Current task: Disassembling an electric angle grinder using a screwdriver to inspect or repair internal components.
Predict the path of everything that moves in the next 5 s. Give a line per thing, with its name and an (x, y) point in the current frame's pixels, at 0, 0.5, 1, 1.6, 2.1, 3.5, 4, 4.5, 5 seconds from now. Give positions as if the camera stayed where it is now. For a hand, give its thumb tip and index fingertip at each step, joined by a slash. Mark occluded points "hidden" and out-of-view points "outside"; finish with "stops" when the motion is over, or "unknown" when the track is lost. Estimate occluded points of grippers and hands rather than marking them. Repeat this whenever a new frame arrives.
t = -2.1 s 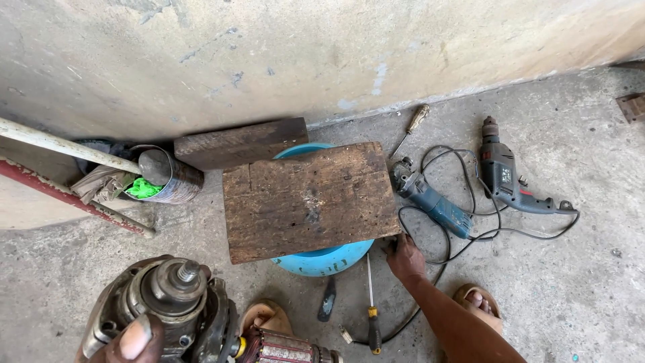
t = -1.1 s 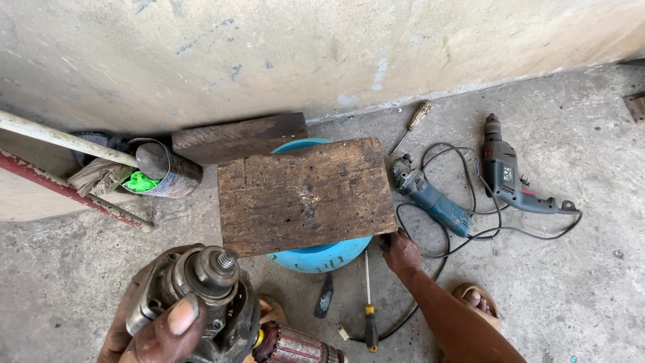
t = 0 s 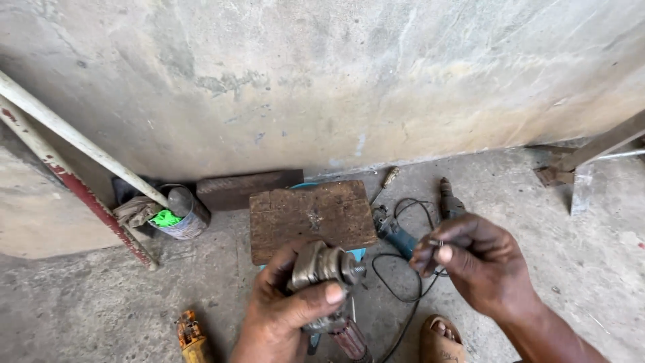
metal grinder gear head with armature: (324, 287) (358, 298) (364, 302) (364, 302) (374, 305) (374, 304) (374, 304) (375, 307) (377, 308)
small metal screw: (435, 243) (400, 301) (385, 309) hidden hidden hidden (392, 298) (395, 301) hidden
left hand: (336, 292)/(328, 249) (382, 332)/(373, 276) (393, 342)/(380, 276) (397, 343)/(383, 273) (398, 342)/(391, 279) (395, 330)/(387, 269) (397, 324)/(387, 269) (397, 328)/(390, 270) (400, 329)/(392, 273)
right hand: (441, 254)/(435, 241) (413, 309)/(404, 294) (399, 317)/(392, 302) (394, 318)/(393, 304) (402, 328)/(396, 304) (402, 311)/(397, 297) (402, 304)/(398, 294) (403, 306)/(402, 298) (405, 311)/(403, 300)

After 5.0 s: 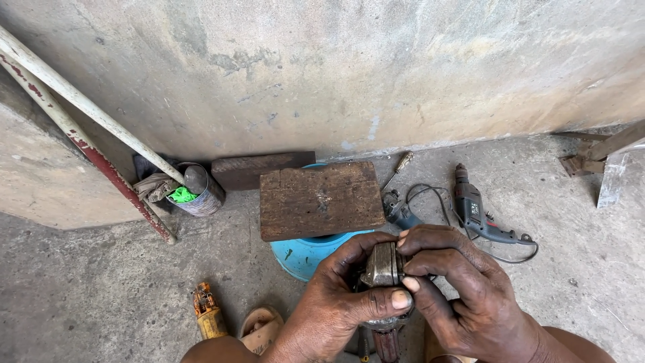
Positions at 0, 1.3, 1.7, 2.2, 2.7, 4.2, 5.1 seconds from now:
metal grinder gear head with armature: (383, 279) (313, 257) (313, 248) (318, 255) (330, 261) (333, 260) (323, 258)
yellow and black screwdriver: hidden (375, 308) (453, 250) (515, 202) (493, 219) (517, 231) (512, 236)
left hand: (405, 299)/(400, 246) (303, 233)/(323, 206) (296, 216)/(312, 199) (303, 223)/(320, 215) (320, 230)/(333, 217) (336, 233)/(340, 218) (329, 233)/(330, 211)
right hand: (411, 283)/(410, 271) (373, 321)/(379, 317) (466, 258)/(467, 245) (628, 193)/(624, 179) (612, 213)/(598, 197) outside outside

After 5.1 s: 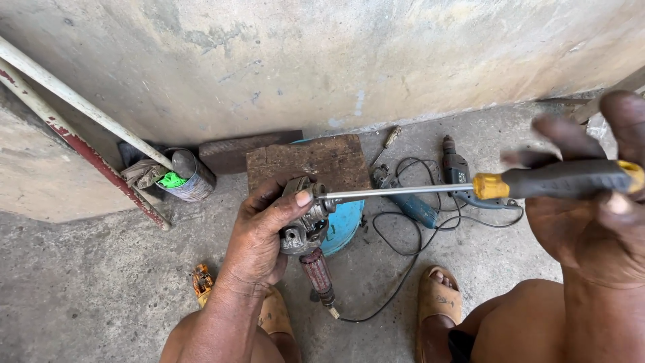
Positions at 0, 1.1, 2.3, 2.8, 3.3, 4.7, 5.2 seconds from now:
metal grinder gear head with armature: (304, 222) (299, 220) (296, 221) (298, 222) (296, 223) (288, 222) (289, 221)
yellow and black screwdriver: (478, 187) (468, 188) (466, 197) (460, 193) (459, 191) (448, 199) (456, 202)
left hand: (308, 198)/(309, 178) (301, 196)/(303, 178) (301, 198)/(300, 177) (302, 201)/(303, 179) (301, 200)/(306, 180) (295, 202)/(296, 177) (297, 205)/(298, 179)
right hand: (616, 197)/(605, 114) (607, 207)/(589, 139) (581, 212)/(567, 163) (574, 178)/(541, 182) (589, 195)/(538, 181) (563, 222)/(540, 173) (564, 231)/(557, 167)

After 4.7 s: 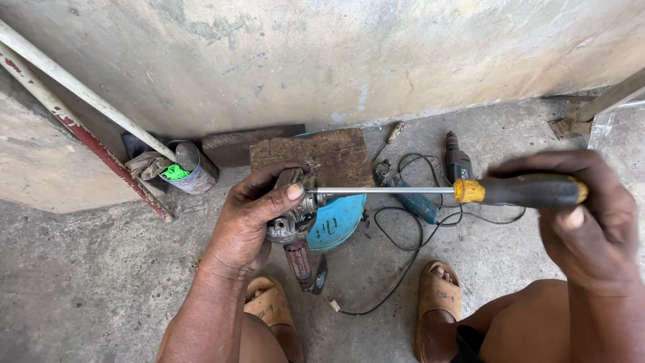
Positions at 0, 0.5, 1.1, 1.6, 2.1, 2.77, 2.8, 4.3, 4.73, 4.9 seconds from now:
metal grinder gear head with armature: (292, 212) (293, 211) (291, 214) (287, 213) (282, 210) (285, 213) (283, 213) (312, 264) (294, 239) (290, 226)
yellow and black screwdriver: (451, 191) (460, 194) (453, 191) (445, 194) (440, 196) (440, 201) (439, 200) (503, 262) (477, 241) (452, 233)
left hand: (300, 192)/(301, 168) (302, 195)/(302, 169) (299, 195)/(300, 170) (296, 194)/(297, 168) (289, 189)/(290, 164) (292, 192)/(295, 167) (291, 192)/(294, 167) (335, 242)/(338, 206) (317, 213)/(320, 188) (306, 200)/(311, 177)
right hand: (567, 213)/(545, 166) (568, 222)/(562, 159) (565, 184)/(533, 180) (558, 192)/(518, 193) (558, 210)/(519, 176) (543, 205)/(516, 197) (542, 199)/(510, 200) outside/(605, 269) (595, 278)/(571, 253) (531, 287)/(548, 227)

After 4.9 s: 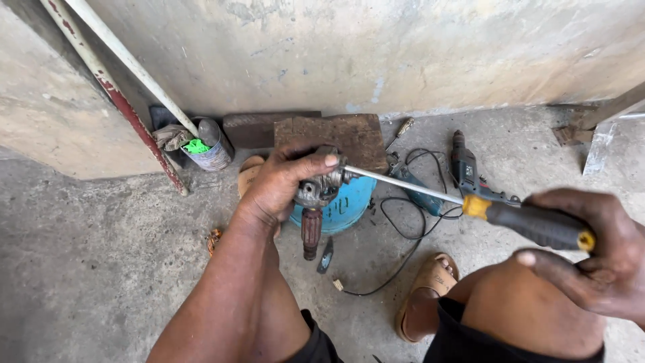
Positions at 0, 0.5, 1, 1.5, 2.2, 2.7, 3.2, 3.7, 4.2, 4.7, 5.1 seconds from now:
metal grinder gear head with armature: (319, 186) (300, 193) (302, 207) (304, 209) (300, 206) (300, 203) (299, 202) (300, 206) (295, 208) stops
yellow and black screwdriver: (463, 202) (444, 221) (446, 233) (447, 226) (435, 212) (433, 207) (432, 209) (432, 217) (434, 220) (427, 224) (430, 224)
left hand: (337, 160)/(339, 144) (319, 172)/(323, 160) (319, 173)/(327, 171) (317, 174)/(323, 172) (309, 170)/(316, 166) (309, 168)/(316, 166) (306, 167)/(312, 166) (307, 172)/(313, 169) (303, 174)/(307, 167) stops
right hand: (531, 247)/(549, 195) (485, 237)/(478, 239) (476, 247)/(473, 235) (481, 265)/(488, 215) (461, 236)/(480, 207) (464, 227)/(474, 201) (458, 231)/(462, 200) (454, 240)/(462, 211) (465, 248)/(469, 212) (460, 254)/(468, 219) (461, 237)/(452, 218)

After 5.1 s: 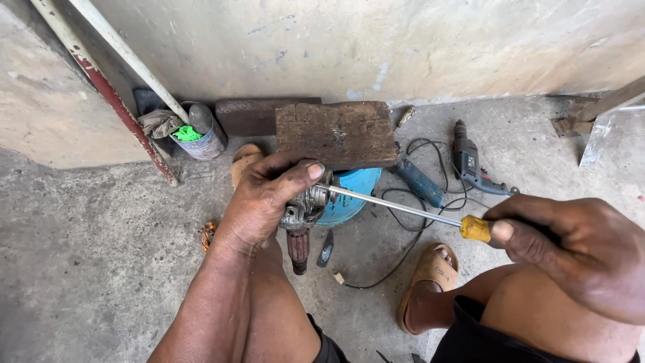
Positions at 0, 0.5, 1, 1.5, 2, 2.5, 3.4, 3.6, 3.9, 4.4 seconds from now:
yellow and black screwdriver: (458, 224) (458, 213) (458, 219) (454, 227) (466, 219) (458, 238) (458, 247) (458, 229) (458, 227) (461, 223)
left hand: (318, 166)/(318, 159) (314, 165)/(316, 156) (319, 169)/(320, 161) (315, 169)/(316, 160) (321, 172)/(321, 160) (320, 174)/(321, 162) (321, 177)/(326, 171) (312, 169)/(318, 164) (314, 165)/(319, 162) (309, 166)/(312, 161)
right hand: (494, 238)/(481, 217) (492, 241)/(488, 202) (505, 251)/(474, 222) (484, 259)/(467, 220) (494, 242)/(483, 219) (489, 273)/(478, 230) (492, 276)/(469, 239) (507, 268)/(476, 232) (489, 255)/(468, 227) (499, 245)/(468, 217)

